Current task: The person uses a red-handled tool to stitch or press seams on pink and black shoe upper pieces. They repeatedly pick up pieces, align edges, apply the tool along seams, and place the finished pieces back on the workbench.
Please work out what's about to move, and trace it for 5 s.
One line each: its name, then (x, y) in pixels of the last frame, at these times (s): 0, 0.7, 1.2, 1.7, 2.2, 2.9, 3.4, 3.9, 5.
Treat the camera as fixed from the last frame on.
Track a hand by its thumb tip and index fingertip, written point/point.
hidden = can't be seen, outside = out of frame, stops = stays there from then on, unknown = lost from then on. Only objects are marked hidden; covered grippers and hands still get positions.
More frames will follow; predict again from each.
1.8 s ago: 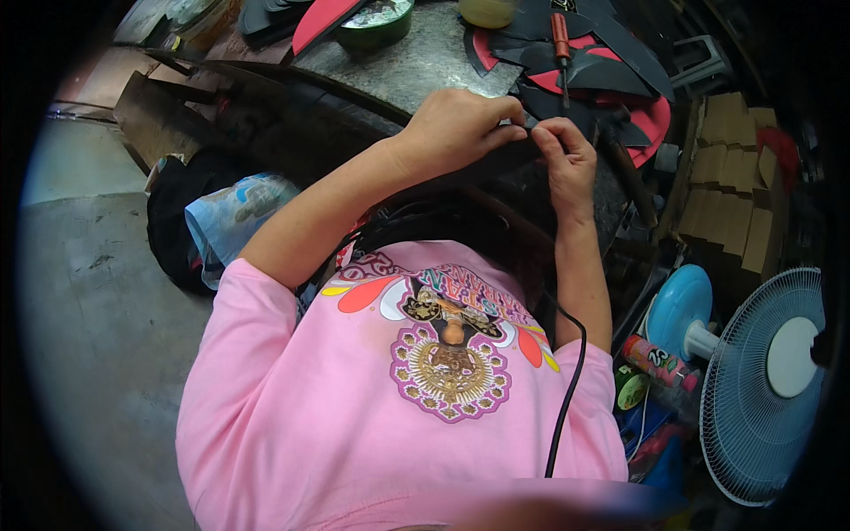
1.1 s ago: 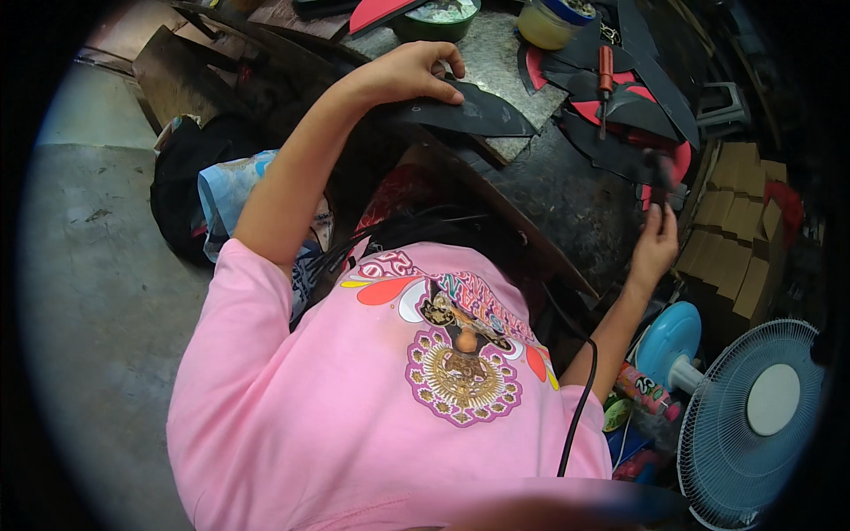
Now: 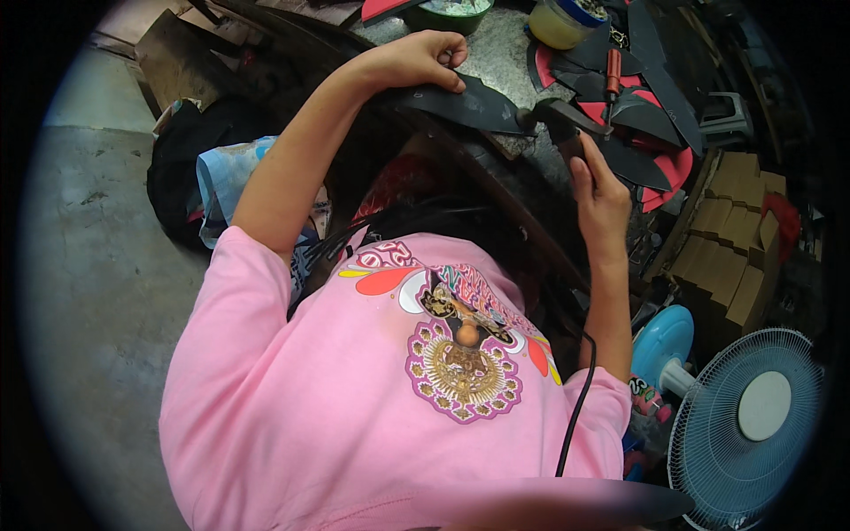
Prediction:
black curved shoe upper piece: (458, 105) (466, 104) (542, 164) (647, 131) stops
wooden-handled hammer: (568, 133) (592, 186) (590, 197) (588, 207) stops
left hand: (462, 88)/(447, 63) (461, 89)/(453, 69) (513, 143)/(539, 83) (368, 173)/(374, 156) (443, 202)/(417, 211) (425, 201)/(424, 225) (405, 169)/(418, 187) (396, 178)/(413, 188) (365, 168)/(397, 186)
right hand: (581, 154)/(589, 129) (594, 200)/(603, 175) (624, 168)/(638, 132) (661, 155)/(697, 148) (638, 324)/(621, 308) (522, 250)/(496, 263) (525, 233)/(495, 240) (530, 228)/(500, 233) (514, 230)/(480, 233)

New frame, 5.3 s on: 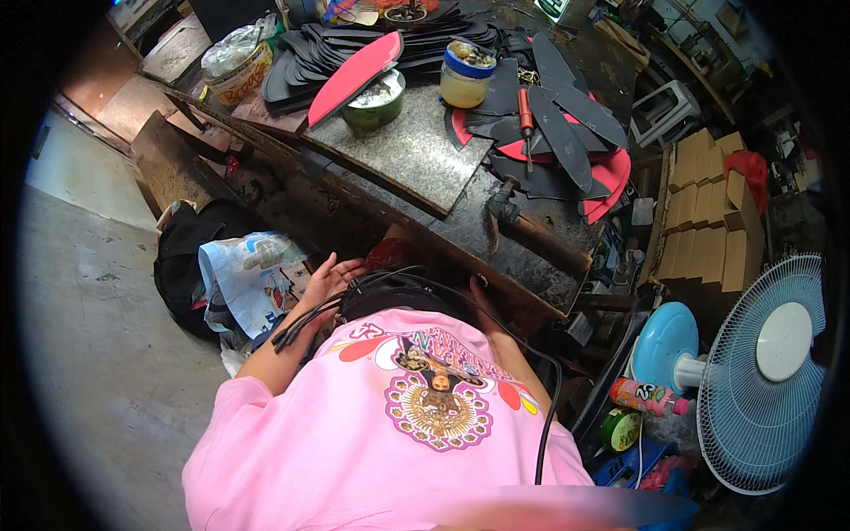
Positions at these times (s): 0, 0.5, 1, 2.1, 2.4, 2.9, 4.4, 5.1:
left hand: (331, 251)/(362, 262) (322, 256)/(354, 275) (297, 255)/(324, 262) (430, 191)/(437, 164) (429, 183)/(435, 160) (428, 170)/(433, 153) stops
right hand: (475, 273)/(448, 288) (467, 270)/(436, 275) (472, 280)/(453, 281) (565, 269)/(599, 255) (559, 264)/(596, 248) (554, 263)/(586, 239) (565, 257)/(591, 238) (572, 176)/(580, 142)

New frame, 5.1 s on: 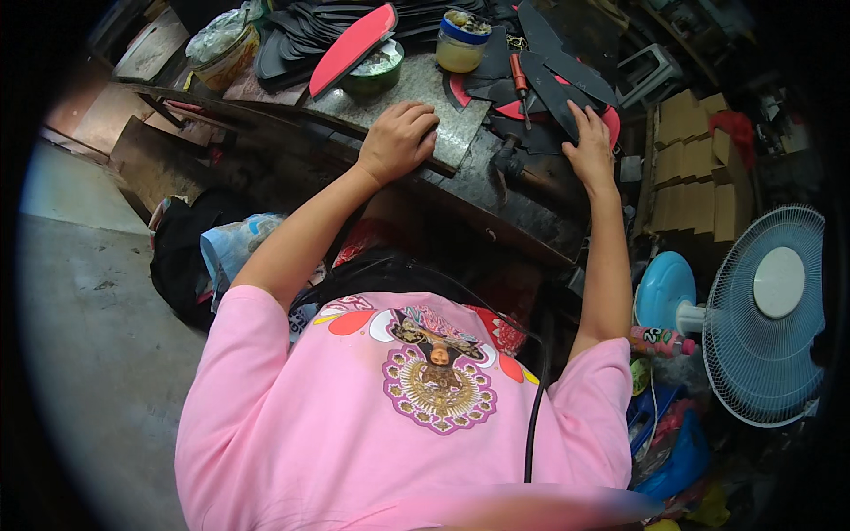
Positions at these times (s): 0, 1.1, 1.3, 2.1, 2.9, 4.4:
right hand: (566, 135)/(571, 103) (524, 165)/(528, 147) (530, 161)/(534, 147) (541, 152)/(546, 146) (551, 153)/(554, 148) (544, 166)/(549, 160)

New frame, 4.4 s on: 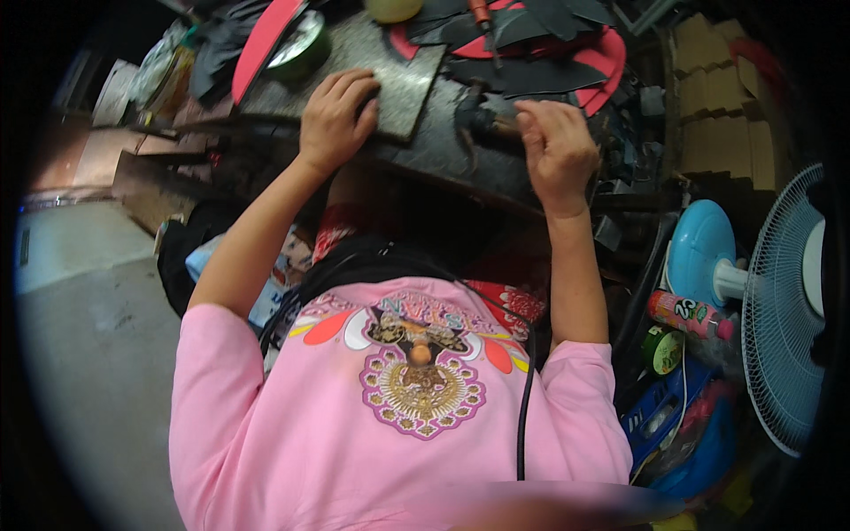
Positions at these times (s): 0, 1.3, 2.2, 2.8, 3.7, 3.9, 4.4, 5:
left hand: (373, 102)/(374, 83) (352, 138)/(353, 110) (362, 143)/(361, 112) (361, 135)/(359, 112) (286, 300)/(268, 273) (293, 299)/(274, 269) (327, 226)/(316, 185) (390, 166)/(392, 129)
right hand: (517, 113)/(524, 104) (483, 137)/(466, 114) (493, 135)/(475, 106) (484, 123)/(469, 98) (478, 121)/(465, 97) (479, 122)/(465, 98) (473, 120)/(464, 100) (522, 68)/(518, 36)

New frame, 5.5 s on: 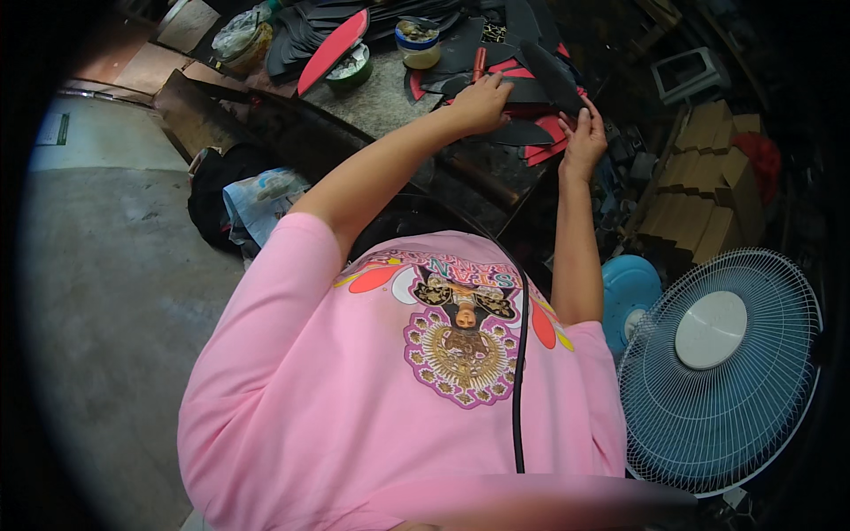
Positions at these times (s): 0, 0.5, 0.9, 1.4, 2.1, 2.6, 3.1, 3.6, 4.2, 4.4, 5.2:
black curved shoe upper piece: (551, 77) (596, 99) (536, 61) (512, 62) stops
black curved shoe upper piece: (526, 92) (531, 93) (521, 98) (524, 100) (529, 93) (510, 121) (502, 84) (494, 86) (434, 86) (417, 94) (419, 91)
left hand: (505, 119)/(511, 87) (498, 107)/(505, 82) (488, 97)/(489, 87) (493, 113)/(499, 86) (497, 111)/(502, 103) (468, 125)/(481, 125) (474, 110)/(482, 109) (481, 125)/(486, 122) (431, 107)/(433, 98) (417, 110)/(420, 101) (416, 111)/(419, 104)
right hand: (583, 108)/(579, 96) (623, 139)/(621, 122) (544, 99)/(550, 80) (538, 133)/(542, 117) (514, 143)/(523, 117) (529, 133)/(526, 128) (546, 131)/(519, 128) (505, 130)/(502, 124) (519, 142)/(518, 132) (512, 156)/(518, 133) (503, 172)/(511, 135)

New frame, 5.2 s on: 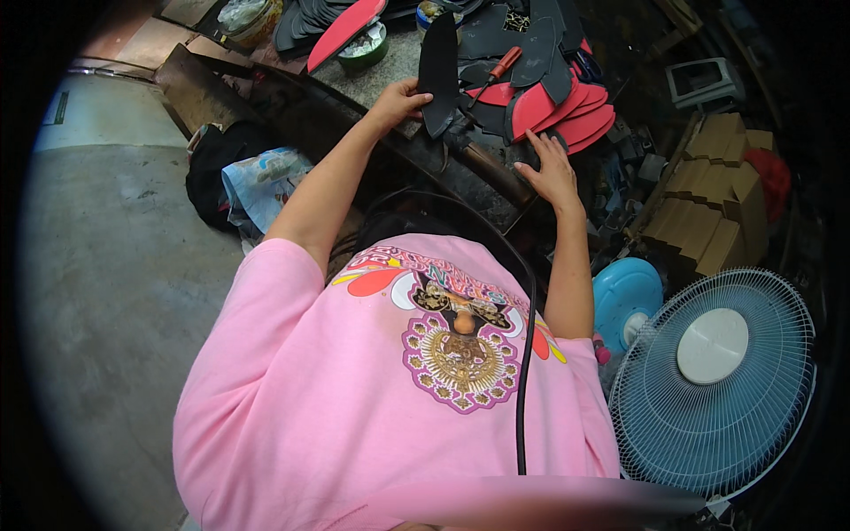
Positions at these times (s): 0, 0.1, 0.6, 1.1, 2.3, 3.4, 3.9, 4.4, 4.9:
red-handled tool: (497, 72) (497, 72) (497, 72) (497, 72) (497, 72) (557, 74) (476, 81) (476, 67) (463, 76)
black curved shoe upper piece: (438, 76) (439, 75) (441, 74) (441, 64) (459, 78) (447, 127) (438, 117) stops
left hand: (432, 95)/(434, 88) (432, 96)/(434, 88) (435, 94)/(437, 87) (437, 83)/(440, 71) (434, 103)/(438, 83) (413, 114)/(425, 105) (420, 112)/(418, 90) (425, 117)/(425, 100) (422, 115)/(418, 96)
right hand: (517, 166)/(528, 129) (518, 165)/(528, 128) (504, 143)/(505, 130) (470, 107)/(473, 91) (562, 94)/(560, 90) (514, 85)/(517, 80) (446, 93)/(448, 90) (444, 83)/(447, 81) (437, 95)/(443, 90)

